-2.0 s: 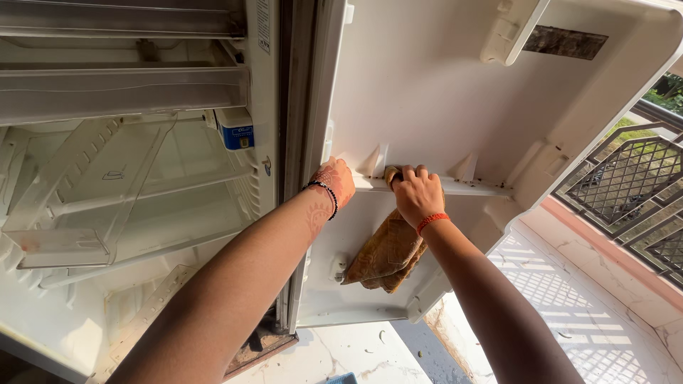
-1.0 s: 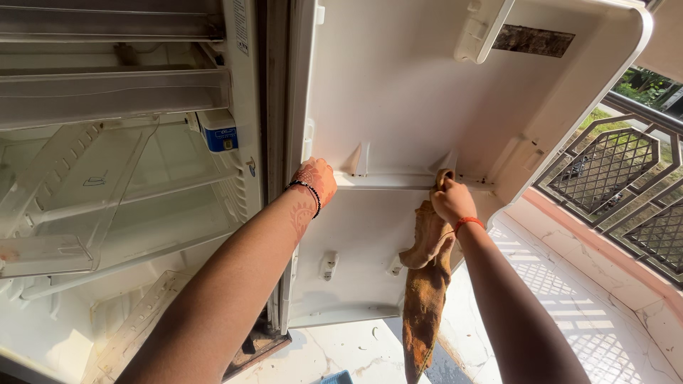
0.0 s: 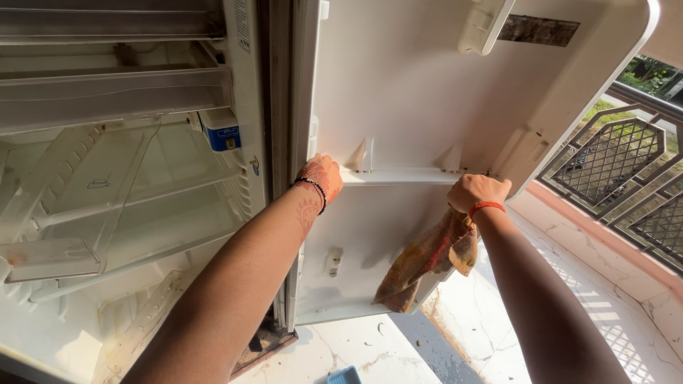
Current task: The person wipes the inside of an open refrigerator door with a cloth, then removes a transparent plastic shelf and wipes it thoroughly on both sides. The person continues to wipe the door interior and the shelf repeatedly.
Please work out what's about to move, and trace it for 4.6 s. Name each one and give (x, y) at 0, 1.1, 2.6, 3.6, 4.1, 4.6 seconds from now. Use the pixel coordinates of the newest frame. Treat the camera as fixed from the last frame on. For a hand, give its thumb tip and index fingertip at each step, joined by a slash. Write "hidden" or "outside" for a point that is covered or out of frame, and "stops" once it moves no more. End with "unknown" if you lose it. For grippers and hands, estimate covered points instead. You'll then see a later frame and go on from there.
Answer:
yellow-brown cleaning cloth: (429, 256) (400, 252) (352, 259) (316, 268) (437, 278) (377, 269)
left hand: (320, 192)/(324, 185) (317, 195)/(323, 187) (302, 165)/(328, 146) (293, 163)/(324, 147) (303, 178)/(331, 161) (321, 194)/(337, 168)
right hand: (465, 202)/(466, 210) (422, 190)/(416, 188) (358, 190)/(359, 184) (329, 202)/(315, 184) (477, 226)/(484, 222) (377, 205)/(370, 185)

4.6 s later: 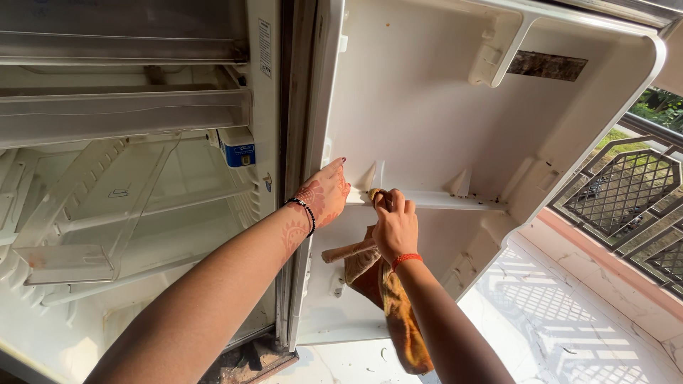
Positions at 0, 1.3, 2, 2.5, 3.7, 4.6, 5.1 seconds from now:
yellow-brown cleaning cloth: (384, 279) (401, 254) (448, 273) (432, 279) (453, 270) (456, 249) (454, 277)
left hand: (331, 204)/(347, 180) (354, 196)/(375, 180) (353, 189)/(381, 176) (347, 202)/(380, 188) (341, 192)/(379, 190) stops
right hand: (385, 217)/(378, 196) (390, 202)/(390, 187) (447, 216)/(450, 206) (460, 212)/(462, 194) (505, 223)/(497, 220) (475, 204)/(476, 208) (473, 213)/(475, 208)

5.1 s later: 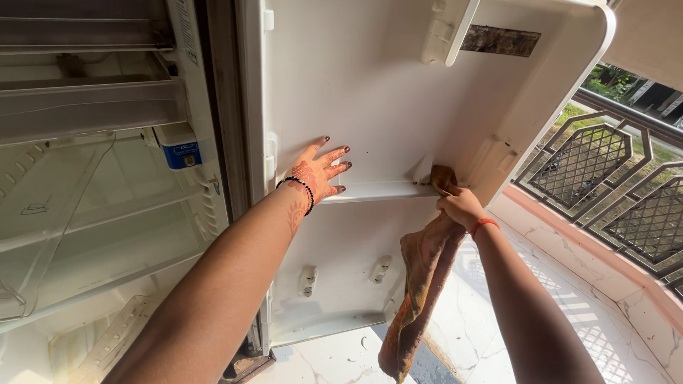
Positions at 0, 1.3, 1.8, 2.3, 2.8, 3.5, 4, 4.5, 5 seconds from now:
yellow-brown cleaning cloth: (425, 272) (369, 251) (435, 283) (393, 263) (362, 271) (365, 241) (356, 259) (441, 249) (408, 238)
left hand: (299, 197)/(340, 190) (312, 159)/(355, 142) (311, 168)/(364, 153) (305, 163)/(353, 146) (354, 205)/(354, 190) (377, 214)/(382, 204) (332, 176)/(331, 151) (304, 202)/(341, 163) (300, 208)/(357, 149)
right hand: (439, 205)/(441, 199) (395, 191)/(387, 195) (467, 200)/(467, 197) (383, 207)/(391, 181) (398, 169)/(388, 172) (375, 265)/(404, 202) (337, 219)/(313, 202) (457, 206)/(447, 190) (433, 210)/(426, 192)

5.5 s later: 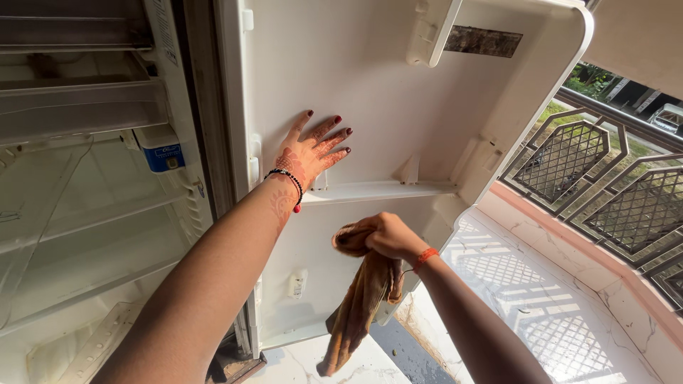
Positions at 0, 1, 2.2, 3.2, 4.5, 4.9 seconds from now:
yellow-brown cleaning cloth: (363, 290) (387, 218) (395, 211) (459, 243) (447, 252) (507, 156)
left hand: (287, 212)/(346, 151) (288, 217)/(351, 151) (286, 218)/(347, 147) (291, 198)/(348, 147) (288, 198)/(345, 160) (282, 222)/(349, 159)
right hand: (375, 239)/(354, 227) (429, 186)/(429, 170) (395, 200)/(384, 184) (454, 197)/(457, 193) (452, 215)/(451, 210) (550, 104)/(531, 70)

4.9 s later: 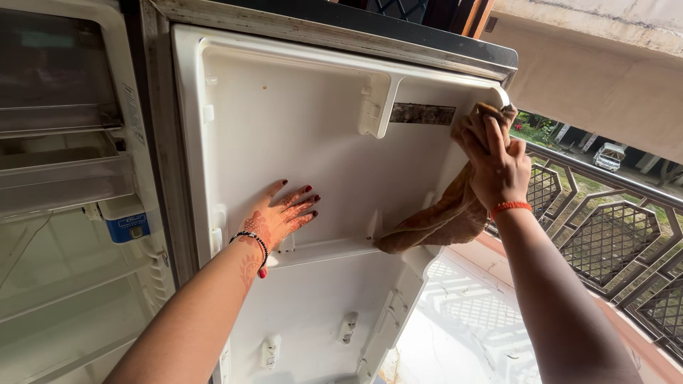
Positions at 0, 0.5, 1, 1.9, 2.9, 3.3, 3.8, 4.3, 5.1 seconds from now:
yellow-brown cleaning cloth: (454, 203) (457, 285) (406, 246) (325, 300) (393, 257) (393, 283) (329, 304) (258, 327) (305, 196)
left hand: (252, 278)/(315, 213) (252, 279)/(311, 213) (251, 266)/(317, 210) (261, 250)/(316, 206) (268, 219)/(317, 203) (275, 217)/(312, 199) (263, 274)/(311, 219) (228, 284)/(250, 229) (182, 255)/(180, 182)
right hand: (482, 158)/(461, 132) (433, 240)/(417, 228) (418, 205)/(421, 170) (333, 273)/(324, 244) (402, 238)/(412, 202) (395, 250)/(392, 228) (334, 269)/(328, 241) (252, 285)/(239, 263) (323, 144)/(329, 101)

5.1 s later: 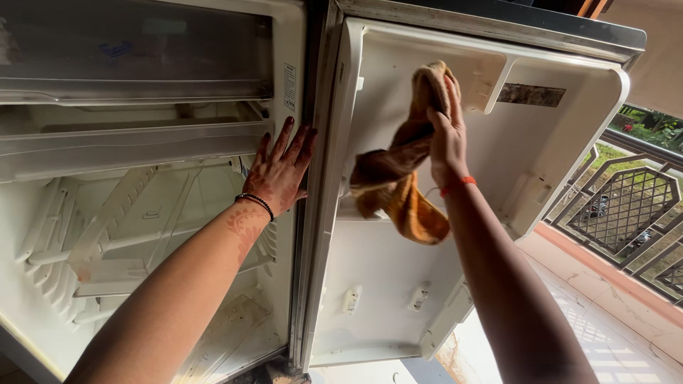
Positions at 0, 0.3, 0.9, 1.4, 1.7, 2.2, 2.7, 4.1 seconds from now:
yellow-brown cleaning cloth: (408, 160) (366, 176) (429, 179) (393, 123) (392, 157) (458, 177) (422, 119) (471, 178)
left hand: (304, 195)/(312, 136) (287, 148)/(315, 109) (378, 121)/(339, 45) (358, 84)/(354, 2) (357, 82)/(348, 5) (355, 99)/(392, 56) (374, 113)/(395, 55) (389, 91)/(433, 56)
right hand: (433, 114)/(443, 77) (361, 109)/(378, 82) (467, 117)/(490, 103) (384, 89)/(420, 54) (364, 153)/(354, 136) (463, 152)/(505, 151) (429, 70)/(466, 64) (468, 162)/(443, 152)

